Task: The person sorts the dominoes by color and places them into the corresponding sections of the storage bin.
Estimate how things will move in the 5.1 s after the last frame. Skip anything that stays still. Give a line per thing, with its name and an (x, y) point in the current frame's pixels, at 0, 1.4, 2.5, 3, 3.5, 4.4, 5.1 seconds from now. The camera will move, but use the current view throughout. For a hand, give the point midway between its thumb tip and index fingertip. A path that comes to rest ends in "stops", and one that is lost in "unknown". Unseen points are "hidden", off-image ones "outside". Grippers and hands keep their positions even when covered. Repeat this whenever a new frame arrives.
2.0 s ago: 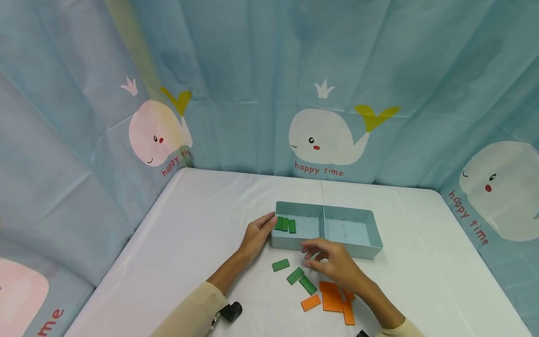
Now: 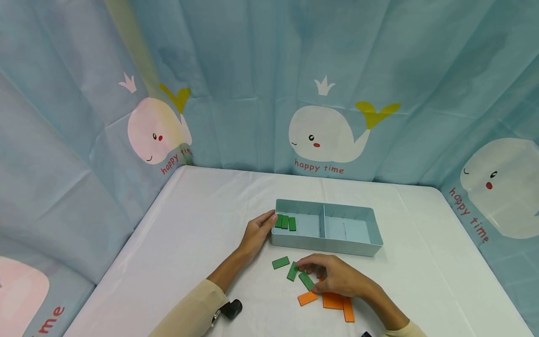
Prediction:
green domino: (307, 281) (305, 273) (301, 248) (301, 235) (297, 227) (290, 224) (284, 226)
right hand: (299, 282) (296, 273) (295, 248) (294, 233) (291, 226) (284, 221) (277, 224)

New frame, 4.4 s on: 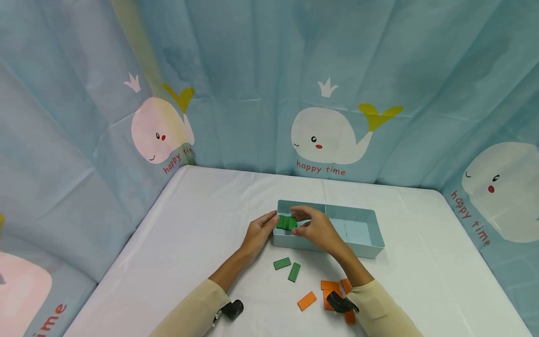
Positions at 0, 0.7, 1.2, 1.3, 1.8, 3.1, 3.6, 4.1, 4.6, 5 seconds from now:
green domino: (292, 225) (286, 226) (282, 228) (281, 229) stops
right hand: (286, 221) (279, 224) (277, 226) (276, 226) (278, 222) (291, 242) (294, 253) (291, 262) (290, 267) (286, 270)

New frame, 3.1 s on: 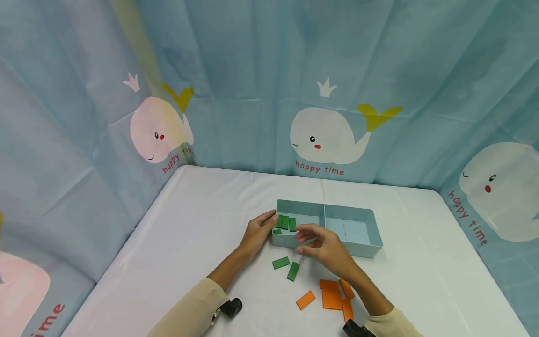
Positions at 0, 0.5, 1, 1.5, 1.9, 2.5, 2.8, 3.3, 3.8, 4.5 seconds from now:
green domino: (293, 271) (293, 271) (293, 271) (293, 271) (293, 271) (293, 270) (294, 270) (296, 270) (298, 260) (302, 241)
right hand: (290, 241) (293, 253) (290, 261) (289, 266) (285, 270) (284, 271) (286, 269) (288, 268) (291, 258) (295, 241)

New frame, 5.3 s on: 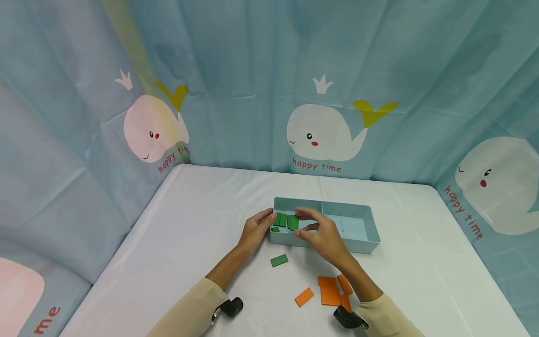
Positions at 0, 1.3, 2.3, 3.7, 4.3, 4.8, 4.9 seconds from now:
green domino: (295, 223) (287, 223) (284, 230) stops
right hand: (290, 222) (280, 220) (280, 221) (290, 230) (284, 244) (278, 256) (278, 258)

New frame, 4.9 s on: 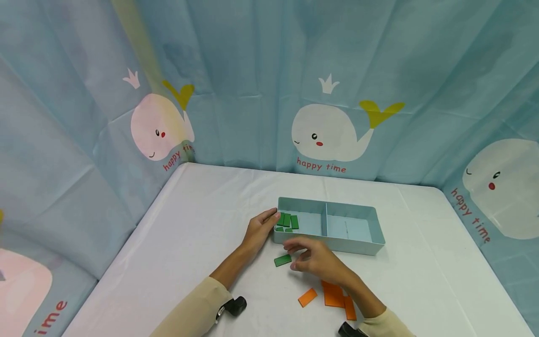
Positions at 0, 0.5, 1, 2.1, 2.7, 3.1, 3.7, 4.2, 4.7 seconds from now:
green domino: (283, 260) (283, 260) (281, 266) (281, 268) (285, 264) (291, 257) (300, 241) (302, 229) (301, 222)
right hand: (281, 258) (279, 263) (278, 266) (273, 269) (277, 263) (283, 256) (292, 241) (296, 229) (293, 221)

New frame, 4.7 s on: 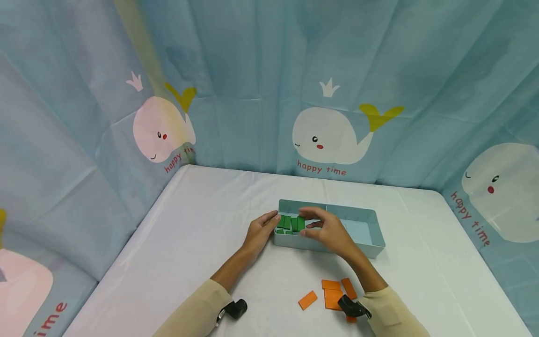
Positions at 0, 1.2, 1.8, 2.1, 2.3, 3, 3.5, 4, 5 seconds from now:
right hand: (294, 223) (291, 227) (291, 229) (292, 227) (294, 225) (304, 227) (315, 236) (325, 253) (342, 283)

